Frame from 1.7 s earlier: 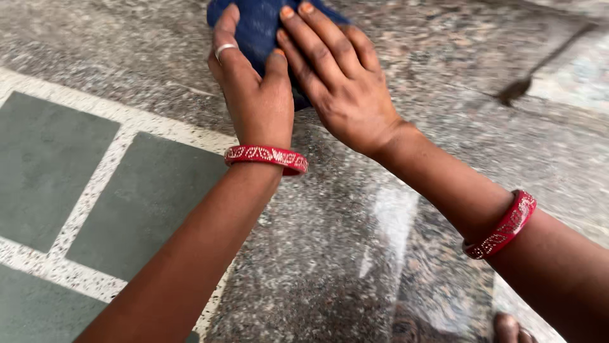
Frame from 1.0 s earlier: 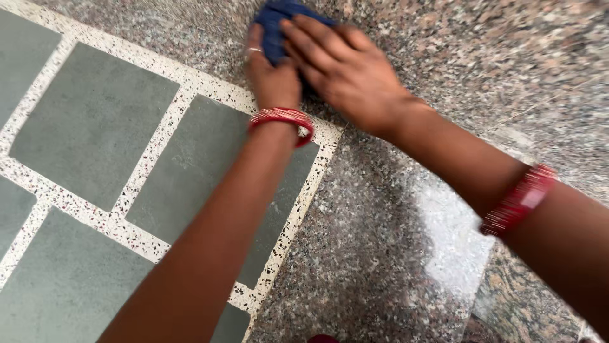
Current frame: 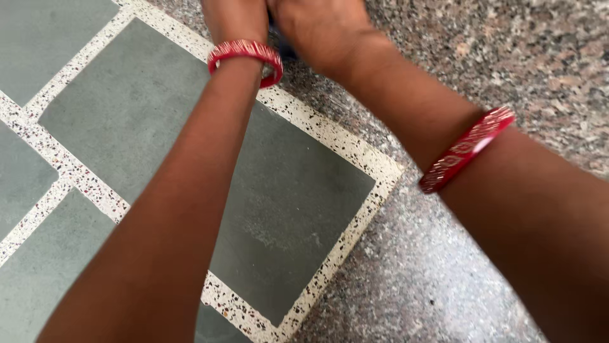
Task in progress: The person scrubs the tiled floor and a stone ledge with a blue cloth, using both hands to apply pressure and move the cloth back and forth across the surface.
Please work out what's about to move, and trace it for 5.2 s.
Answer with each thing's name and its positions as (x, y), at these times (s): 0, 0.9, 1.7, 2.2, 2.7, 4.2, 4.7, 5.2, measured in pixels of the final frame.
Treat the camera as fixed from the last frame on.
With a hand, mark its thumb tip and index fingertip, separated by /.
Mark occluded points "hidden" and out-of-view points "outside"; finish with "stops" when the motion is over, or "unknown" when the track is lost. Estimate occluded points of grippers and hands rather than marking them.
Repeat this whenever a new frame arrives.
blue cloth: (279, 36) (346, 122) (300, 117) (204, 36) (378, 152) (504, 256) outside (486, 259)
right hand: (306, 24)/(293, 12) (355, 161)/(376, 91) (300, 108)/(329, 48) (294, 121)/(323, 60) (406, 166)/(421, 122) (536, 262)/(531, 221) outside (490, 294)/(492, 240)

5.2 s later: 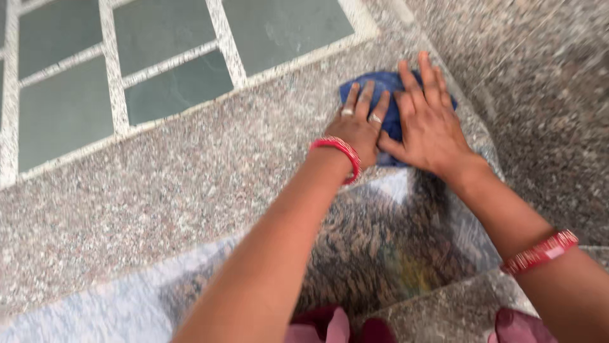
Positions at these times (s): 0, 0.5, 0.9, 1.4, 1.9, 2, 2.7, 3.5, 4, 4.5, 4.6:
blue cloth: (392, 112) (257, 145) (287, 161) (179, 173) (178, 199) (226, 179) (99, 215) (135, 173) (49, 222) (126, 268) (151, 258)
left hand: (376, 144)/(384, 92) (254, 140)/(251, 102) (258, 189)/(276, 139) (151, 176)/(153, 142) (176, 199)/(178, 169) (222, 177)/(228, 154) (80, 209)/(76, 183) (135, 177)/(106, 138) (37, 226)/(4, 202) (118, 276)/(78, 248) (149, 268)/(115, 233)
right hand: (381, 137)/(398, 88) (238, 166)/(246, 117) (275, 180)/(270, 130) (152, 188)/(162, 145) (170, 213)/(162, 170) (217, 188)/(219, 146) (86, 232)/(89, 195) (140, 185)/(113, 152) (41, 243)/(15, 213) (138, 289)/(115, 259) (160, 279)/(138, 241)

